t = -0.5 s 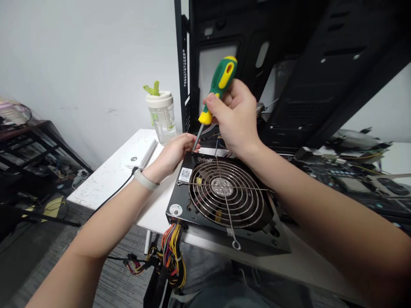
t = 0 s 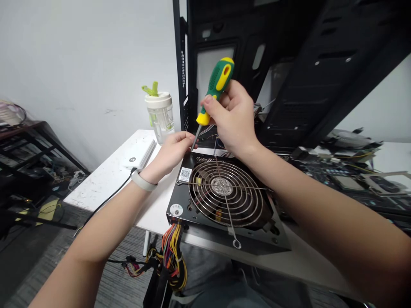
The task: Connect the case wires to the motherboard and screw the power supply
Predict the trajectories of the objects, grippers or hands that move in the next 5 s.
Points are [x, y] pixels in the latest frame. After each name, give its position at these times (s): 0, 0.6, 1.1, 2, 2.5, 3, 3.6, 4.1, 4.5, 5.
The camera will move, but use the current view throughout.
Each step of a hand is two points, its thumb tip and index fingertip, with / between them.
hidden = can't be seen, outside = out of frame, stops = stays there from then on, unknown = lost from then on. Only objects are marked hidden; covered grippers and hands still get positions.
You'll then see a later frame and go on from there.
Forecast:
green and yellow screwdriver: [213, 97] [209, 98] [209, 99] [213, 98] [213, 99] [203, 97] [198, 99] stops
left hand: [192, 143]/[194, 147] [191, 145]/[194, 148] [191, 150]/[196, 148] [190, 151]/[199, 148] [189, 152]/[199, 148] [193, 145]/[193, 143] [199, 146]/[188, 148] [201, 144]/[191, 143] [200, 144]/[189, 147] [205, 146]/[191, 146]
right hand: [201, 95]/[207, 92] [198, 102]/[208, 97] [197, 101]/[210, 98] [196, 97]/[215, 91] [203, 98]/[211, 95] [191, 110]/[200, 93] [187, 112]/[200, 98] [185, 115]/[198, 99] [184, 113]/[193, 99] [180, 124]/[185, 109]

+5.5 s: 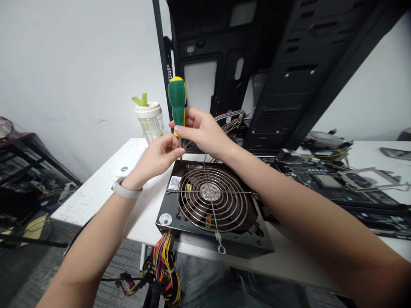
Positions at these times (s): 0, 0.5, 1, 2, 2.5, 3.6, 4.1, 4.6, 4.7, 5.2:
green and yellow screwdriver: [179, 114] [187, 113] [179, 114] [176, 114] [181, 115] [176, 115] [176, 115] [178, 114] [180, 114] [185, 115]
left hand: [187, 150]/[176, 153] [188, 152]/[177, 153] [187, 151]/[178, 157] [188, 149]/[175, 155] [190, 153]/[178, 155] [192, 155]/[180, 155] [188, 155]/[186, 158] [193, 153]/[174, 155] [193, 155]/[176, 157] [189, 154]/[187, 158]
right hand: [171, 129]/[173, 120] [170, 132]/[175, 116] [172, 132]/[170, 117] [176, 131]/[170, 117] [171, 136]/[176, 121] [166, 140]/[176, 126] [175, 134]/[169, 118] [171, 137]/[176, 120] [169, 138]/[176, 122] [180, 133]/[174, 116]

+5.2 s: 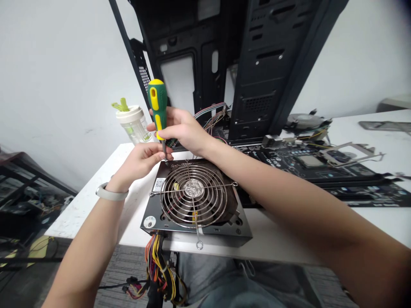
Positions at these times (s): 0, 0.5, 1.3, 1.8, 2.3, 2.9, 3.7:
green and yellow screwdriver: [160, 116] [153, 117] [152, 117] [150, 117] [153, 117] [153, 116] [150, 116]
left hand: [170, 154]/[171, 158] [174, 156]/[160, 160] [172, 158]/[171, 158] [173, 156]/[161, 161] [172, 155]/[169, 159] [173, 155]/[160, 159] [171, 156]/[160, 160]
right hand: [157, 135]/[150, 119] [146, 139]/[153, 126] [151, 143]/[152, 133] [147, 139]/[149, 131] [149, 136]/[150, 126] [149, 138]/[150, 129] [146, 131]/[149, 120]

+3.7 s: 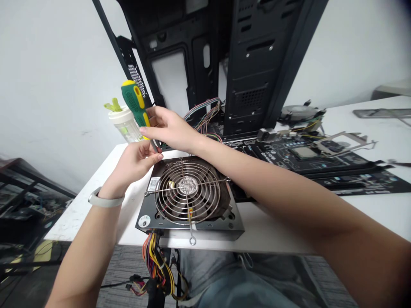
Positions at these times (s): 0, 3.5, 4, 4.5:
green and yellow screwdriver: [140, 115] [89, 171] [108, 165] [112, 173]
right hand: [137, 131]/[140, 120] [87, 214]/[89, 206] [88, 213]/[102, 188] [85, 227]/[114, 191]

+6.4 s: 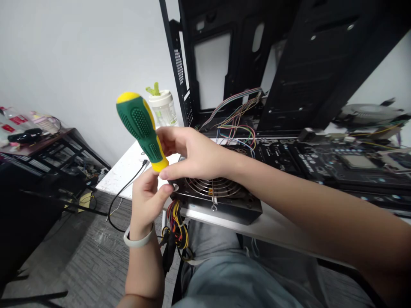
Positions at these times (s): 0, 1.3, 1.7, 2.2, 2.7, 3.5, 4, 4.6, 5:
green and yellow screwdriver: [149, 143] [155, 137] [163, 136] [159, 135] [149, 142] [149, 143] [156, 135] [143, 142] [133, 147]
left hand: [172, 184]/[174, 177] [174, 180]/[171, 178] [170, 177]/[176, 180] [175, 177]/[174, 179] [165, 180]/[177, 176] [172, 180]/[176, 182] [171, 182]/[179, 180] [170, 183]/[175, 181] [166, 183]/[175, 185]
right hand: [159, 175]/[148, 154] [151, 171]/[154, 148] [163, 161]/[147, 142] [151, 170]/[158, 152] [165, 165]/[148, 150] [154, 175]/[155, 160] [151, 176]/[156, 158] [154, 169]/[141, 156] [157, 172]/[135, 161]

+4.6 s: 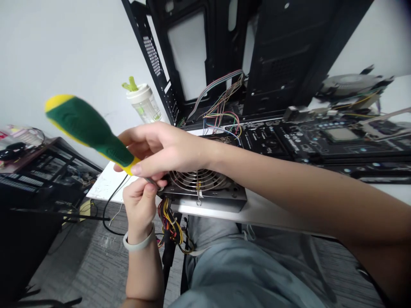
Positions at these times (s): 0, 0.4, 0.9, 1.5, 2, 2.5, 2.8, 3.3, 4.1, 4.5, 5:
green and yellow screwdriver: [107, 145] [100, 152] [103, 149] [120, 141] [122, 142] [128, 137] [121, 139] [117, 140] [115, 139] [113, 143] [117, 141]
left hand: [152, 184]/[160, 180] [147, 185]/[160, 184] [157, 181]/[160, 181] [153, 182]/[166, 185] [160, 179]/[159, 173] [155, 181]/[162, 183] [154, 182]/[162, 174] [157, 183]/[156, 177] [156, 182]/[161, 184] [155, 182]/[160, 182] [160, 180]/[160, 183]
right hand: [126, 173]/[108, 161] [132, 174]/[106, 167] [135, 177]/[109, 169] [136, 175]/[107, 154] [125, 181]/[130, 159] [120, 178]/[123, 166] [135, 168]/[110, 155] [134, 175]/[125, 158] [128, 167]/[107, 143] [139, 176]/[105, 163] [135, 180]/[130, 162]

